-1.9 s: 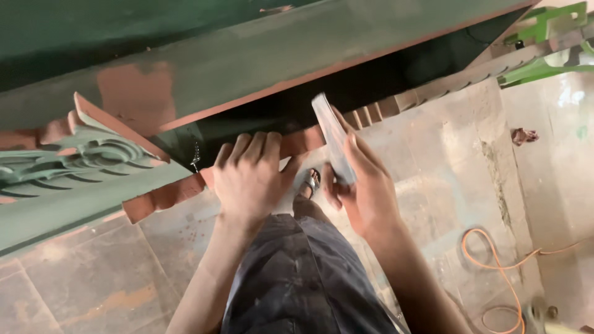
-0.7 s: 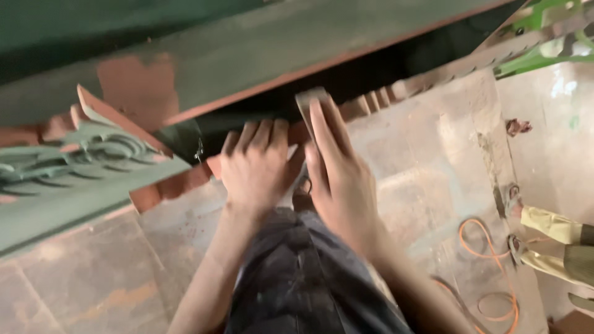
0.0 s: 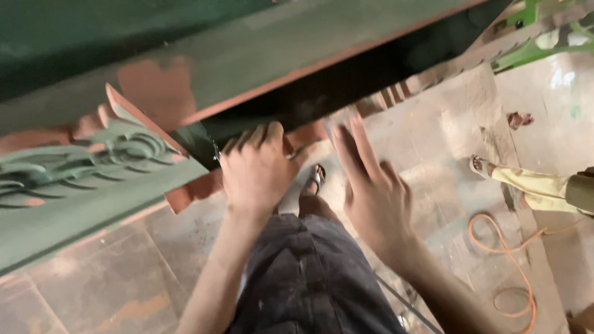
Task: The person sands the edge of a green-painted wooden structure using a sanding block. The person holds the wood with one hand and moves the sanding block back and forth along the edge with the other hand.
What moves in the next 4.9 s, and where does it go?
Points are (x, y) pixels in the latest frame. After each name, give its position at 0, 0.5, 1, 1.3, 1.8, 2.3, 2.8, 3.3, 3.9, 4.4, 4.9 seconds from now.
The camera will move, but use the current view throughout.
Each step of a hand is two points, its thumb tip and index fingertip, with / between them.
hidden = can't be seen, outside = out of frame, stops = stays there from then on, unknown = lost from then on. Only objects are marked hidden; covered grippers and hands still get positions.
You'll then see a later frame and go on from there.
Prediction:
folded grey sandpaper: (345, 135) (334, 96) (339, 94) (342, 99) (353, 133) (360, 179) (333, 97) (335, 92) (319, 114) (338, 107) (375, 101)
left hand: (316, 143)/(277, 142) (313, 143)/(276, 140) (314, 138)/(278, 139) (310, 136)/(276, 138) (307, 137)/(275, 131) (305, 133)/(270, 132) (304, 133)/(271, 135) (305, 133)/(268, 135) (303, 138)/(269, 138) (306, 134)/(269, 137) (298, 136)/(265, 140)
right hand: (354, 168)/(336, 122) (346, 130)/(327, 83) (356, 148)/(340, 84) (354, 149)/(352, 82) (365, 168)/(347, 110) (386, 203)/(361, 164) (341, 145)/(325, 89) (349, 139)/(327, 84) (337, 148)/(313, 105) (336, 139)/(343, 85) (397, 116)/(387, 87)

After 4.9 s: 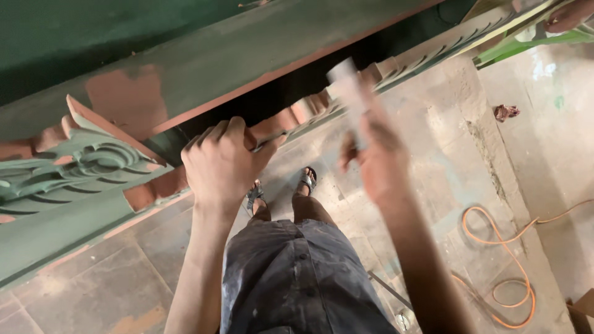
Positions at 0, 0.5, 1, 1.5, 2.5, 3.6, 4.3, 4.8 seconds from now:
folded grey sandpaper: (351, 97) (318, 107) (365, 148) (314, 103) (321, 116) (330, 156) (341, 169) (309, 67)
green carved hinged wooden panel: (362, 91) (355, 94) (354, 99) (354, 100) (349, 99) (345, 100) (346, 94) (353, 94)
left hand: (277, 137)/(243, 142) (276, 139)/(244, 143) (270, 146)/(240, 154) (271, 148)/(240, 158) (276, 143)/(238, 154) (270, 138)/(236, 152) (272, 135)/(236, 143) (272, 137)/(235, 145)
right hand: (372, 112)/(362, 84) (333, 112)/(314, 86) (392, 160)/(372, 134) (335, 118)/(318, 101) (321, 130)/(333, 135) (334, 163)/(337, 162) (344, 174)/(350, 183) (313, 81)/(329, 96)

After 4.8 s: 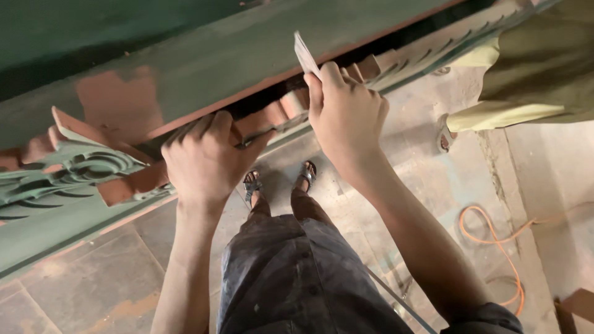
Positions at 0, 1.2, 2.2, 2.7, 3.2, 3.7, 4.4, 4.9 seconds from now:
folded grey sandpaper: (308, 61) (388, 89) (393, 66) (301, 106) (294, 86) (283, 177) (286, 135) (290, 138)
green carved hinged wooden panel: (353, 91) (351, 88) (355, 91) (351, 87) (354, 87) (346, 89) (336, 99) (321, 107)
left hand: (268, 133)/(230, 140) (270, 135)/(234, 139) (275, 138)/(235, 148) (269, 136)/(234, 144) (274, 137)/(235, 139) (266, 192)/(261, 116) (285, 149)/(274, 119) (306, 153)/(282, 129)
right hand: (312, 76)/(328, 92) (378, 96)/(390, 106) (421, 72)/(393, 51) (325, 151)/(292, 111) (306, 144)/(277, 95) (303, 149)/(283, 143) (311, 54)/(330, 69) (300, 67)/(322, 82)

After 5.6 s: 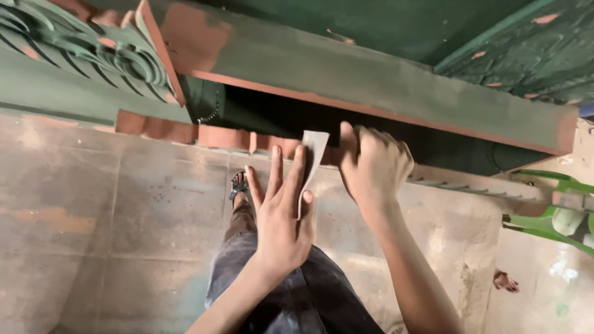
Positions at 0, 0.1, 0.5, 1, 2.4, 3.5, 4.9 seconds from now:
folded grey sandpaper: (311, 167) (312, 143) (274, 210) (310, 155) (262, 193) (293, 183) (281, 156)
green carved hinged wooden panel: (353, 160) (347, 165) (344, 164) (342, 154) (343, 160) stops
left hand: (310, 187)/(301, 144) (311, 182)/(302, 139) (274, 237)/(264, 191) (312, 181)/(299, 137) (273, 216)/(253, 169) (287, 211)/(283, 171) (278, 165)/(261, 133)
right hand: (347, 125)/(354, 142) (344, 128)/(356, 147) (350, 122)/(350, 118) (349, 110)/(357, 121) (347, 125)/(348, 132) (350, 134)/(357, 157) (346, 132)/(351, 154)

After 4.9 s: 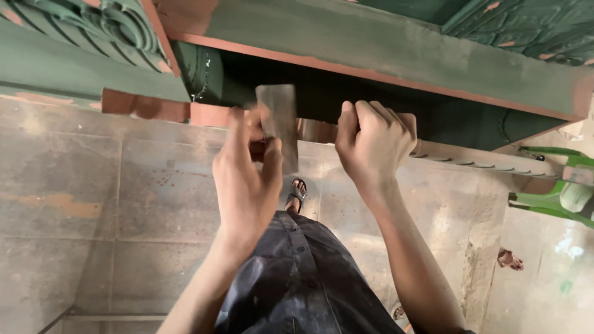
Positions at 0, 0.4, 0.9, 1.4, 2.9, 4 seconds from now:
folded grey sandpaper: (279, 127) (294, 101) (300, 93) (302, 99) (299, 85) (296, 65)
green carved hinged wooden panel: (348, 137) (358, 138) (355, 137) (353, 130) (349, 128) (354, 121)
left hand: (277, 137)/(258, 103) (303, 109)/(284, 125) (295, 112)/(288, 116) (298, 118)/(290, 115) (301, 97)/(286, 96) (300, 85)/(283, 98)
right hand: (350, 104)/(355, 127) (340, 93)/(349, 119) (335, 87)/(347, 118) (336, 79)/(346, 110) (344, 80)/(349, 107) (347, 68)/(355, 96)

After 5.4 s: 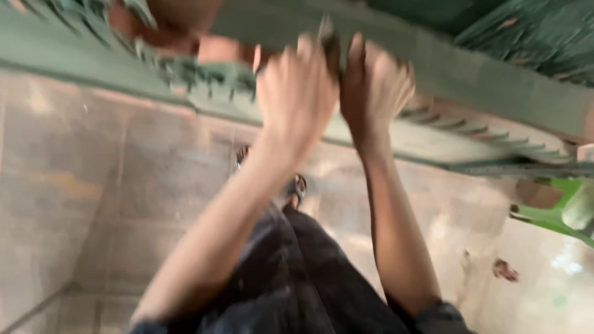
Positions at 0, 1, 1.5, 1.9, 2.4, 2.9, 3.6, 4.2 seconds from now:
folded grey sandpaper: (326, 37) (311, 63) (411, 97) (383, 195) (342, 224) (343, 191) (352, 167) (373, 181)
green carved hinged wooden panel: (362, 109) (354, 113) (370, 128) (378, 125) (379, 154) (422, 146) (411, 143) (402, 141)
left hand: (321, 62)/(308, 78) (320, 100)/(313, 82) (219, 120)/(198, 85) (220, 141)/(212, 133) (229, 164)/(237, 144) (265, 139)/(284, 115) (308, 139)/(321, 124) (302, 143)/(314, 126)
right hand: (353, 48)/(352, 80) (334, 97)/(335, 62) (410, 97)/(430, 76) (382, 195)/(408, 178) (336, 228)/(360, 216) (337, 203)/(357, 190) (349, 166)/(375, 152) (380, 196)/(387, 170)

